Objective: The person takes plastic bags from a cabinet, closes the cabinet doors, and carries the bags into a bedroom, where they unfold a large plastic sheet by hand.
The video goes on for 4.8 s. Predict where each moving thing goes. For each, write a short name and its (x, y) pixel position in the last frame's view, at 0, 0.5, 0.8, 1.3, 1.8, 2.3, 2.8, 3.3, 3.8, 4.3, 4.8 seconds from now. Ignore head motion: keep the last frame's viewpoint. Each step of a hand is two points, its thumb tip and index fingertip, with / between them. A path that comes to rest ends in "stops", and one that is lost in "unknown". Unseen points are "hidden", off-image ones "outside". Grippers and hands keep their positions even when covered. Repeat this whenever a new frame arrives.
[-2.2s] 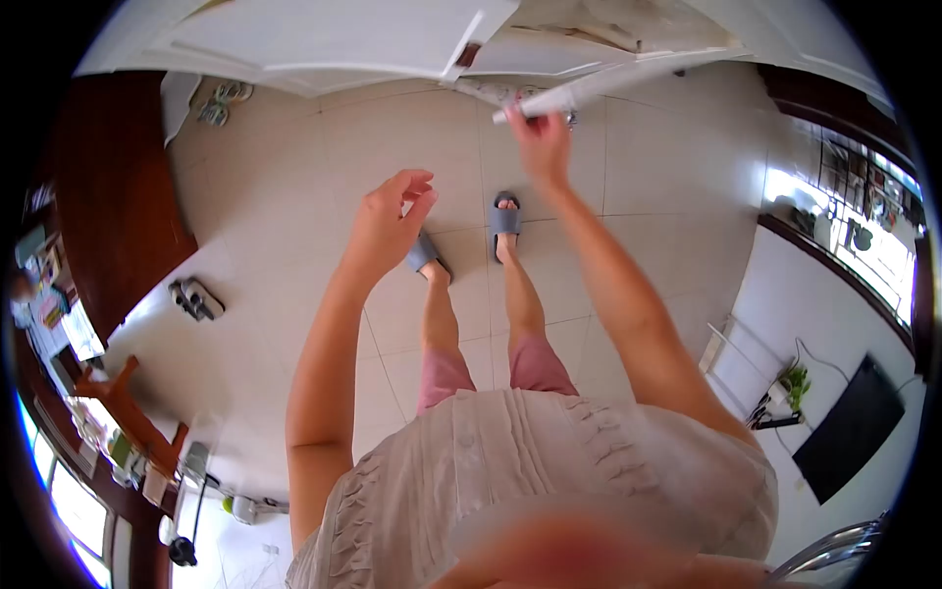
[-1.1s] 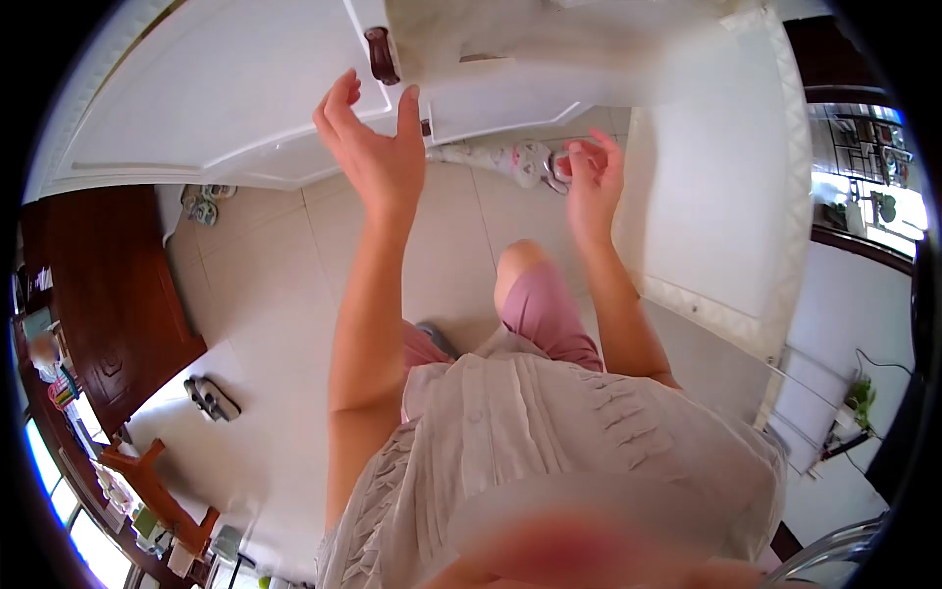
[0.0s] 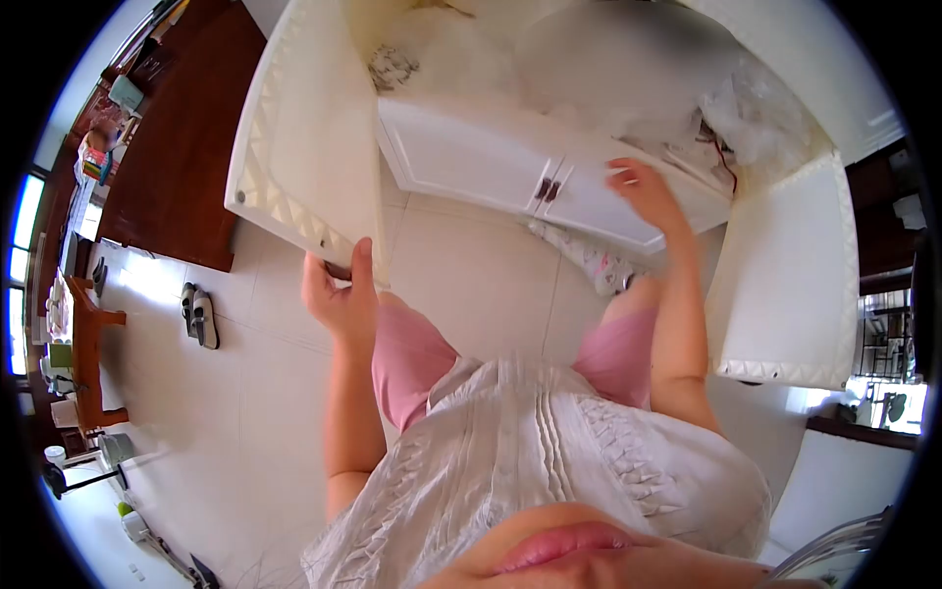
white cabinet door: (309, 140) (282, 151) (273, 174) (340, 134) (485, 40) (494, 16) (506, 23) (518, 33) stops
large translucent plastic sheet: hidden hidden hidden hidden hidden hidden hidden hidden hidden (674, 158) (666, 203)
left hand: (361, 238)/(349, 244) (318, 249)/(313, 258) (310, 260)/(293, 261) (407, 235)/(389, 234) (605, 124)/(581, 120) (605, 99)/(594, 83) (600, 98)/(592, 84) (642, 159)/(642, 129) (652, 198)/(654, 179) (684, 169)/(674, 179) (657, 210)/(651, 201)
right hand: (609, 182)/(611, 168) (461, 90)/(440, 57) (421, 40)/(425, 15) (437, 67)/(428, 48) (595, 139)/(602, 133) (586, 97)/(587, 83) (703, 170)/(707, 173) (703, 171)/(705, 170) (728, 155)/(732, 149) (697, 179)/(697, 178) (691, 167)/(691, 158)

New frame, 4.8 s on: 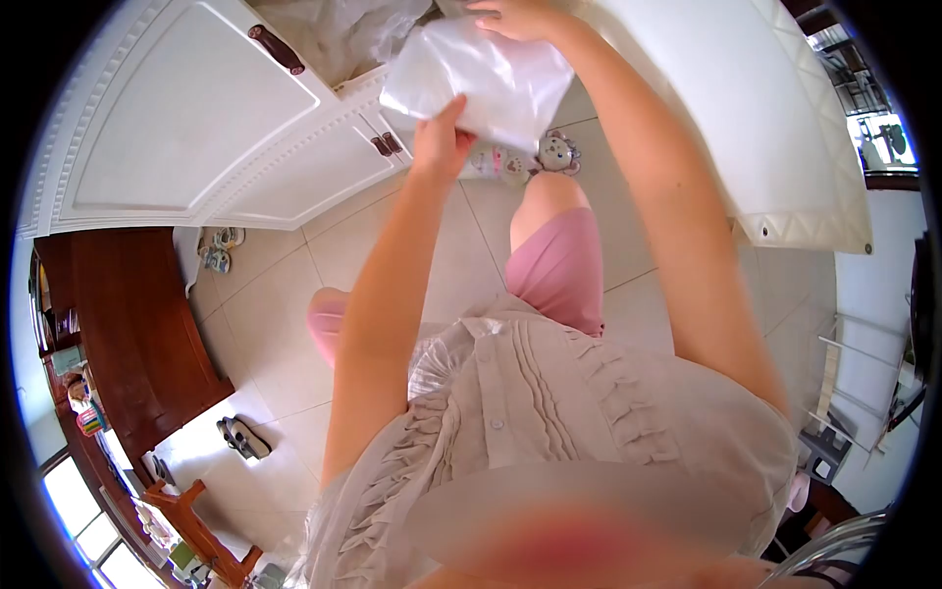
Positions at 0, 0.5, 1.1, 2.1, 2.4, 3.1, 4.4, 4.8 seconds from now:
large translucent plastic sheet: (474, 81) (441, 211) (430, 227) (392, 236) (370, 225) (388, 236) (316, 318) (290, 393)
large clear plastic bag: hidden hidden hidden hidden hidden hidden (360, 232) (318, 338)
small folded plastic bag: hidden hidden (397, 163) (410, 278) stops
left hand: (464, 98)/(460, 89) (391, 242)/(401, 217) (386, 233)/(396, 217) (423, 264)/(418, 241) (374, 238)/(382, 234) (337, 238)/(346, 234) (288, 352)/(288, 345) (297, 428)/(298, 425)
right hand: (481, 20)/(479, 10) (456, 44)/(455, 31) (409, 182)/(423, 177) (380, 168)/(395, 179) (391, 164)/(401, 174) (408, 140)/(410, 148) (383, 115)/(381, 119) (276, 326)/(275, 339)

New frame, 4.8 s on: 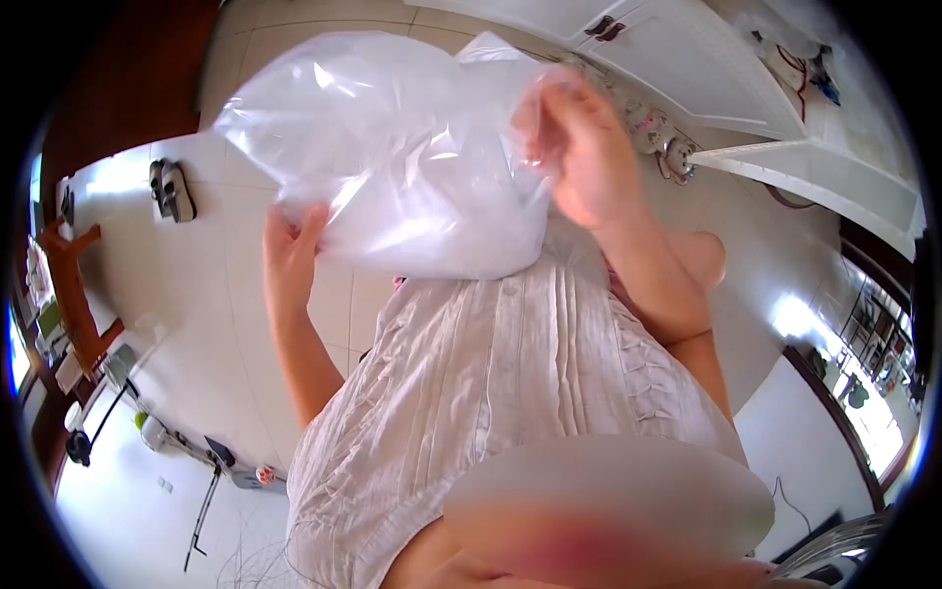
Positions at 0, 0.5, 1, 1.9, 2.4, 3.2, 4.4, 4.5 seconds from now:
white cabinet door: (817, 180) (810, 123) hidden hidden hidden hidden hidden hidden
large translucent plastic sheet: (397, 162) (448, 143) (604, 121) (663, 256) (650, 268) (511, 142) (588, 183) (651, 258)
large clear plastic bag: (515, 133) (594, 147) (790, 223) (745, 357) (689, 300) (652, 335) (707, 366) (707, 366)
left hand: (323, 210)/(317, 205) (311, 126)/(306, 115) outside (651, 236)/(669, 234) (613, 241)/(635, 230) outside (842, 166)/(806, 84) (847, 227)/(830, 140)
right hand: (552, 88)/(533, 97) (683, 27)/(660, 21) (855, 264)/(844, 249) (711, 259)/(715, 251) (723, 302)/(720, 296) (696, 417)/(700, 419) (680, 251)/(683, 236) (683, 246)/(670, 228)

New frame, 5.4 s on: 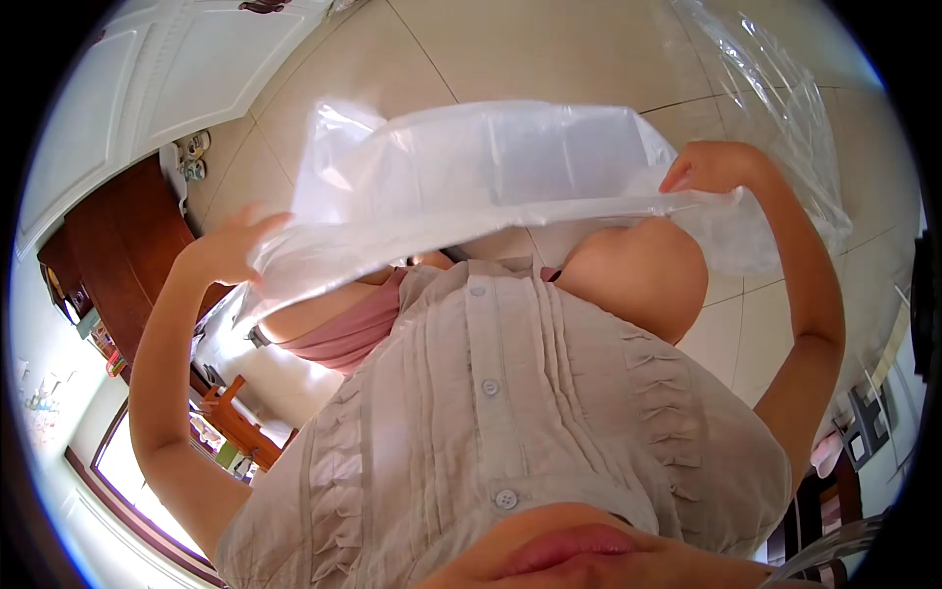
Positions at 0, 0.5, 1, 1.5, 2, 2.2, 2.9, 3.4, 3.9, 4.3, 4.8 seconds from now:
large translucent plastic sheet: (478, 177) (501, 171) (443, 76) (470, 31) (512, 82) (528, 79) (558, 122) (547, 120) (584, 140) (562, 103) (596, 100)
left hand: (263, 263)/(263, 229) (309, 243)/(313, 235) (165, 86)/(182, 53) (84, 116)/(88, 113) outside (280, 64)/(302, 36) (435, 206)/(448, 167) (431, 125)/(431, 89) (425, 152)/(429, 134) (406, 91)/(397, 92) (529, 33)/(523, 3)
right hand: (678, 193)/(671, 183) (688, 158)/(688, 160) (716, 99)/(710, 66) unknown

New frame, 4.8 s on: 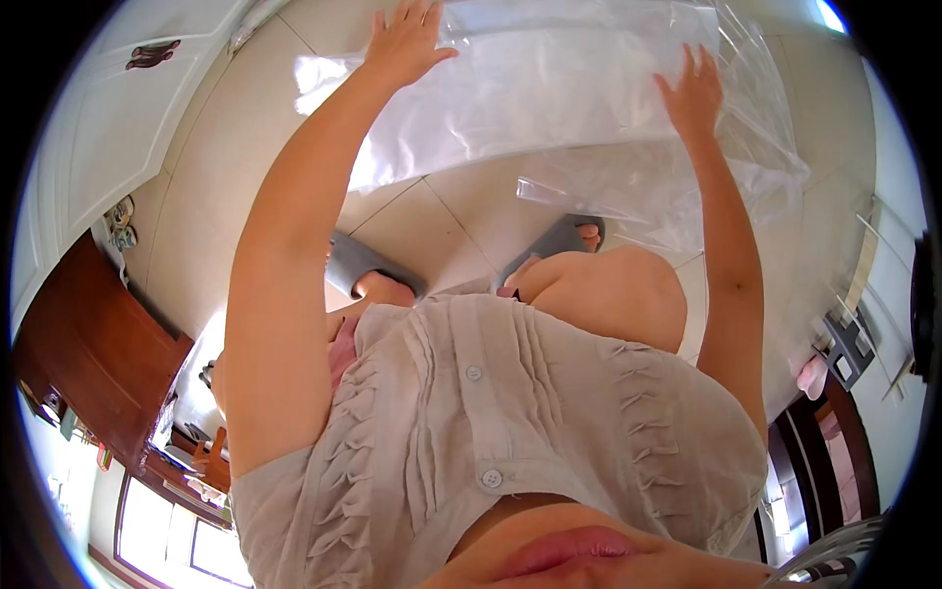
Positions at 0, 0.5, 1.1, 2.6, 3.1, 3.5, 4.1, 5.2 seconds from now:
large translucent plastic sheet: (523, 88) (512, 122) (503, 139) (536, 103) (540, 109) (509, 129) (513, 112) (507, 123)
left hand: (438, 26)/outside (447, 106)/(459, 96) (410, 139)/(418, 118) (406, 128)/(388, 73) (377, 175)/(372, 170) (340, 186)/(354, 178) (304, 158)/(303, 155) (314, 174)/(302, 183)
right hand: (659, 68)/(686, 43) (587, 67)/(561, 27) (619, 76)/(609, 67) (671, 108)/(720, 90) (675, 133)/(681, 126) (676, 215)/(669, 206) (696, 155)/(701, 140) (690, 115)/(689, 127)

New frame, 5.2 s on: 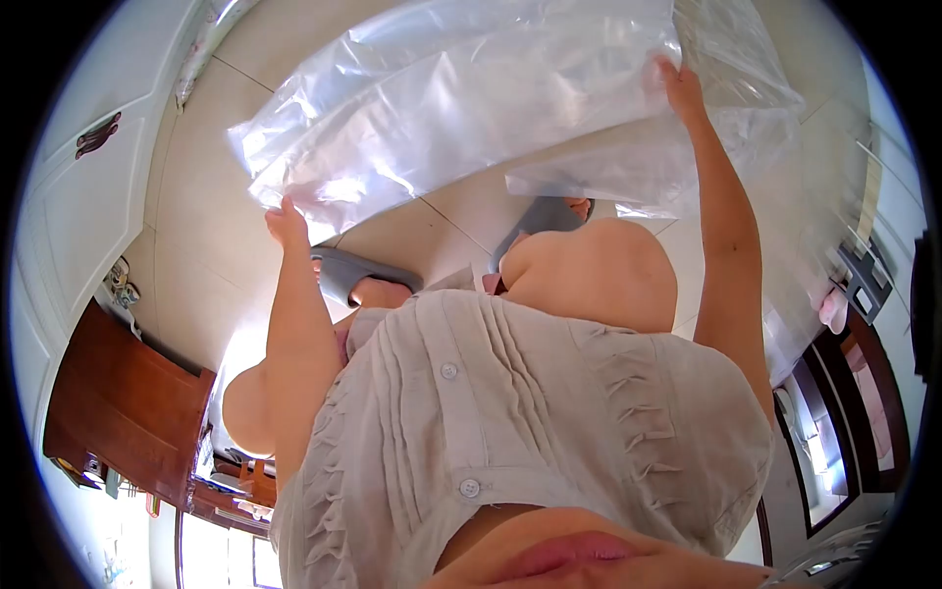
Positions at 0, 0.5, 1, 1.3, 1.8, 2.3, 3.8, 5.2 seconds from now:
large translucent plastic sheet: (464, 103) (446, 75) (450, 50) (451, 52) (446, 55) (440, 37) (297, 39) (285, 236)
left hand: (285, 196)/(277, 207) (215, 155)/(217, 161) (236, 110)/(216, 117) (389, 92)/(381, 56) (408, 84)/(382, 45) (415, 87)/(382, 42) (100, 110)/(170, 45) (136, 141)/(124, 89)
right hand: (663, 57)/(664, 70) (699, 50)/(701, 57) (697, 0)/(704, 3) (552, 58)/(551, 18) (489, 11)/outside outside unknown

